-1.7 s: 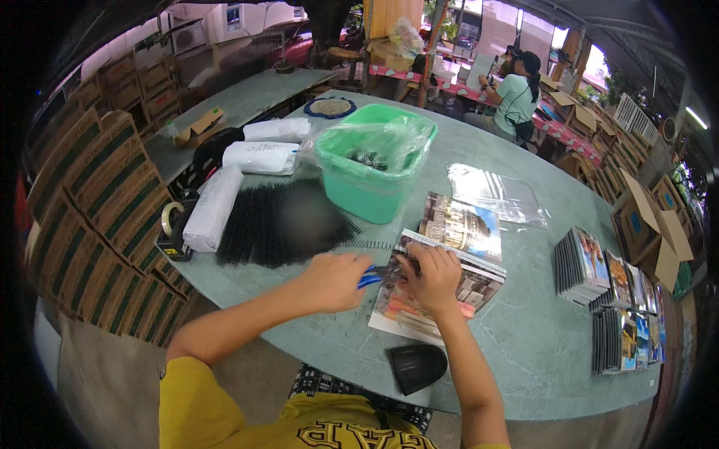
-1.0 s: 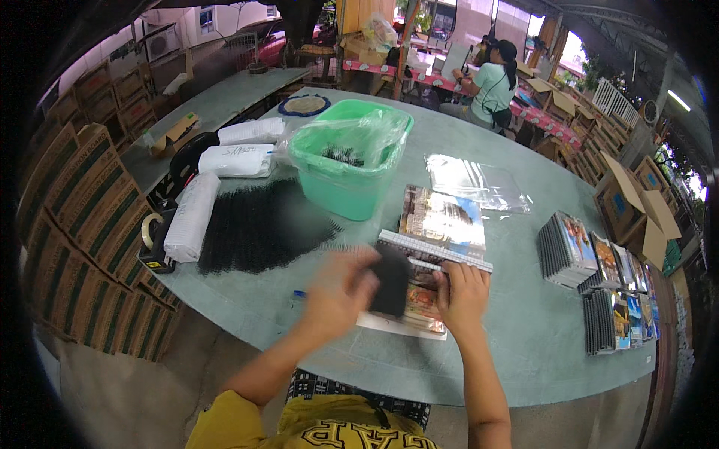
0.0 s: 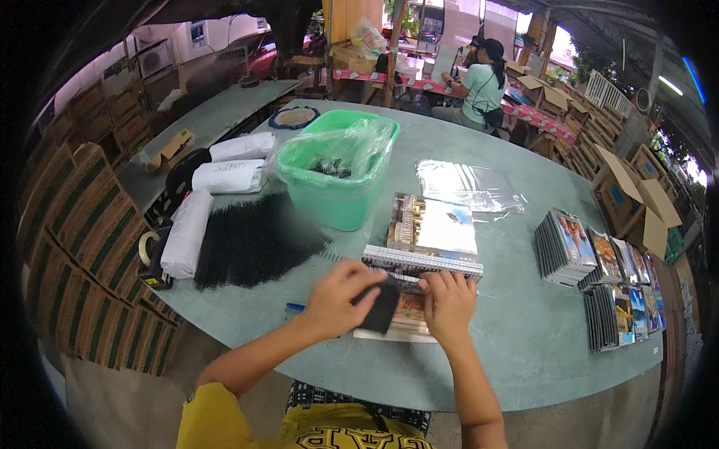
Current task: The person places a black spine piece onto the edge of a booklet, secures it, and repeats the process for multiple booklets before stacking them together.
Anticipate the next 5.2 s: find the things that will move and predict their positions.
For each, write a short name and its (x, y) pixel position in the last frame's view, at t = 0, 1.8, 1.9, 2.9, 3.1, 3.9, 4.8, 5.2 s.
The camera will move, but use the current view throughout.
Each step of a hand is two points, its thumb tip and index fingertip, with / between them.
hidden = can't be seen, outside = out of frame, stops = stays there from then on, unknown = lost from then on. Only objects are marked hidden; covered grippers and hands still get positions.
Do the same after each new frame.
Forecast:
blue-handled cutting pliers: (295, 308) (295, 308) (295, 308) (295, 308) (295, 308) (295, 308) (316, 324) (312, 290)
black rubber pad: (380, 305) (389, 278) (388, 272) (433, 279) (409, 374) (400, 367) stops
booklet with domed building cover: (411, 285) (425, 290) (425, 293) (453, 297) (402, 288) (414, 290) (384, 291) (380, 294)
black spiral binding coil: (335, 257) hidden hidden (347, 265) (384, 277) (386, 277) (375, 274) (351, 260)
left hand: (367, 284)/(376, 266) (386, 283)/(392, 266) (386, 286)/(392, 270) (426, 285)/(434, 266) (417, 347)/(428, 334) (431, 296)/(429, 278) (319, 328)/(324, 308) (334, 308)/(337, 301)
right hand: (424, 279)/(428, 277) (440, 287)/(441, 285) (439, 288)/(441, 285) (469, 278)/(439, 282) (451, 286)/(433, 285) (447, 296)/(445, 290) (438, 292)/(440, 281) (351, 265)/(348, 252)

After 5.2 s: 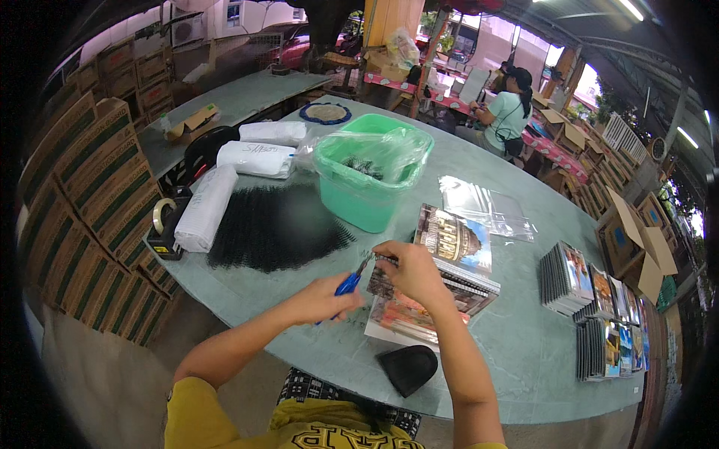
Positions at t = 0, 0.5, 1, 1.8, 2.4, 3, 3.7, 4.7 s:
blue-handled cutting pliers: (351, 282) (353, 273) (350, 269) (332, 284) (318, 278) stops
booklet with domed building cover: (413, 294) (418, 293) (419, 292) (418, 298) (527, 348) (518, 345) stops
black spiral binding coil: (388, 259) (443, 287) (446, 291) (418, 292) (511, 337) (503, 334) stops
left hand: (356, 304)/(357, 298) (360, 291)/(357, 284) (351, 274)/(343, 269) (335, 294)/(331, 275) (386, 256)/(393, 251) (269, 231)/(258, 238) (241, 229)/(233, 237) (386, 279)/(382, 269)
right hand: (381, 264)/(380, 252) (383, 268)/(384, 252) (385, 268)/(390, 257) (453, 312)/(459, 293) (511, 357)/(523, 345) (519, 313)/(533, 305) (419, 270)/(421, 252) (397, 276)/(399, 262)

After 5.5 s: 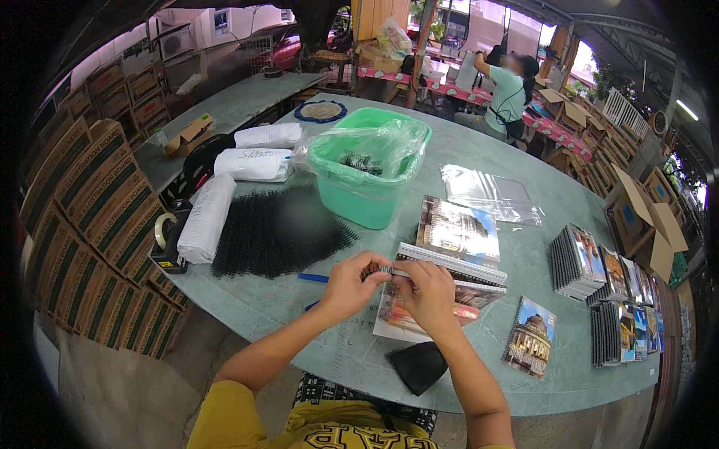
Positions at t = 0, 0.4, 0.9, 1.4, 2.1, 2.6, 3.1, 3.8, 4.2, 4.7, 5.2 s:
black rubber pad: (418, 366) (418, 366) (424, 370) (381, 263) (413, 290) (423, 312) (446, 280) (485, 281) (432, 366) (421, 369) (421, 369)
booklet with domed building cover: (444, 290) (442, 285) (439, 284) (430, 283) (436, 288) (437, 286) (453, 295) (431, 289) (425, 283) (421, 281) (425, 277)
black spiral binding coil: (382, 269) (379, 263) (362, 262) (404, 267) (387, 253) (388, 254) (373, 254) (392, 258) (420, 271) (417, 269) (422, 263)
left hand: (387, 269)/(384, 261) (378, 268)/(373, 256) (423, 358)/(430, 336) (374, 274)/(381, 255) (397, 281)/(415, 264) (412, 300)/(429, 286) (435, 289)/(451, 272) (473, 287)/(489, 269) (441, 348)/(450, 334) (482, 310)/(487, 300) (486, 312)/(488, 302)
right hand: (401, 279)/(400, 267) (399, 270)/(406, 257) (404, 271)/(413, 262) (439, 280)/(443, 278) (465, 301)/(469, 289) (471, 296)/(472, 291) (472, 296)/(473, 291) (501, 292)/(472, 291) (470, 297)/(468, 287) (467, 304)/(466, 297) (471, 305)/(469, 299)

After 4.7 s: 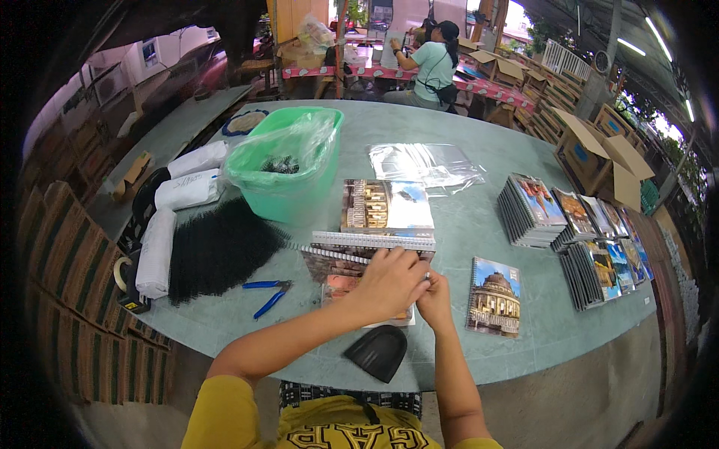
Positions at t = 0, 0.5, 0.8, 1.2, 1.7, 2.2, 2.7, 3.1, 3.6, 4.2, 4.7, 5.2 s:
blue-handled cutting pliers: (272, 293) (272, 293) (272, 293) (278, 293) (279, 273) (284, 269) (268, 293) (271, 297) (287, 300) (289, 298) (285, 304) (206, 313)
booklet with domed building cover: (354, 266) (359, 261) (361, 263) (364, 271) (359, 266) (362, 269) (366, 271) (352, 269) (356, 285) (506, 316) (495, 295) (481, 304)
black spiral binding coil: (346, 256) (352, 249) (354, 252) (334, 253) (317, 242) (377, 266) (384, 269) (352, 263) (355, 278) (481, 314) (472, 293) (459, 299)
left hand: (419, 283)/(421, 271) (425, 283)/(423, 273) (417, 289)/(420, 278) (270, 305)/(273, 286) (295, 287)/(304, 270) (293, 283)/(286, 268) (293, 285)/(315, 290) (303, 303)/(306, 294) (294, 315)/(289, 294) (288, 311)/(282, 289) (293, 316)/(279, 295) (283, 283)/(271, 255)
right hand: (408, 279)/(405, 272) (414, 280)/(410, 274) (417, 279)/(417, 267) (336, 266)/(338, 248) (315, 252)/(302, 235) (312, 260)/(299, 246) (315, 260)/(324, 250) (308, 203)/(315, 182) (373, 298)/(363, 270) (523, 316)/(531, 309) (510, 295)/(528, 285) (428, 238)/(424, 246)

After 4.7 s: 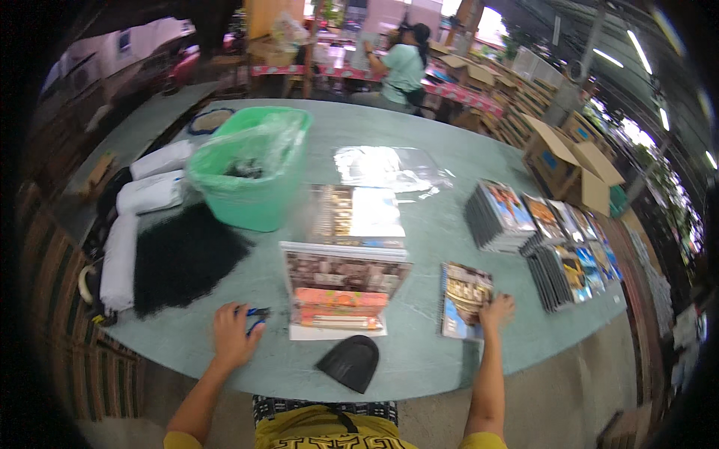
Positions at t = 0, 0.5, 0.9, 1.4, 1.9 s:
blue-handled cutting pliers: (255, 318) (177, 340) stops
booklet with domed building cover: (466, 301) (456, 314) stops
booklet with domed building cover: (345, 273) (354, 274) (359, 276) (327, 286) (338, 280)
black spiral binding coil: hidden hidden hidden (128, 233) (274, 276)
left hand: (263, 326)/(247, 305) (252, 293)/(239, 264) (149, 291)/(143, 296) (113, 257)/(107, 254) (275, 281)/(273, 275)
right hand: (481, 300)/(499, 291) (401, 247)/(397, 255) (411, 247)/(405, 264) (312, 275)/(313, 246) (295, 272)/(296, 261)

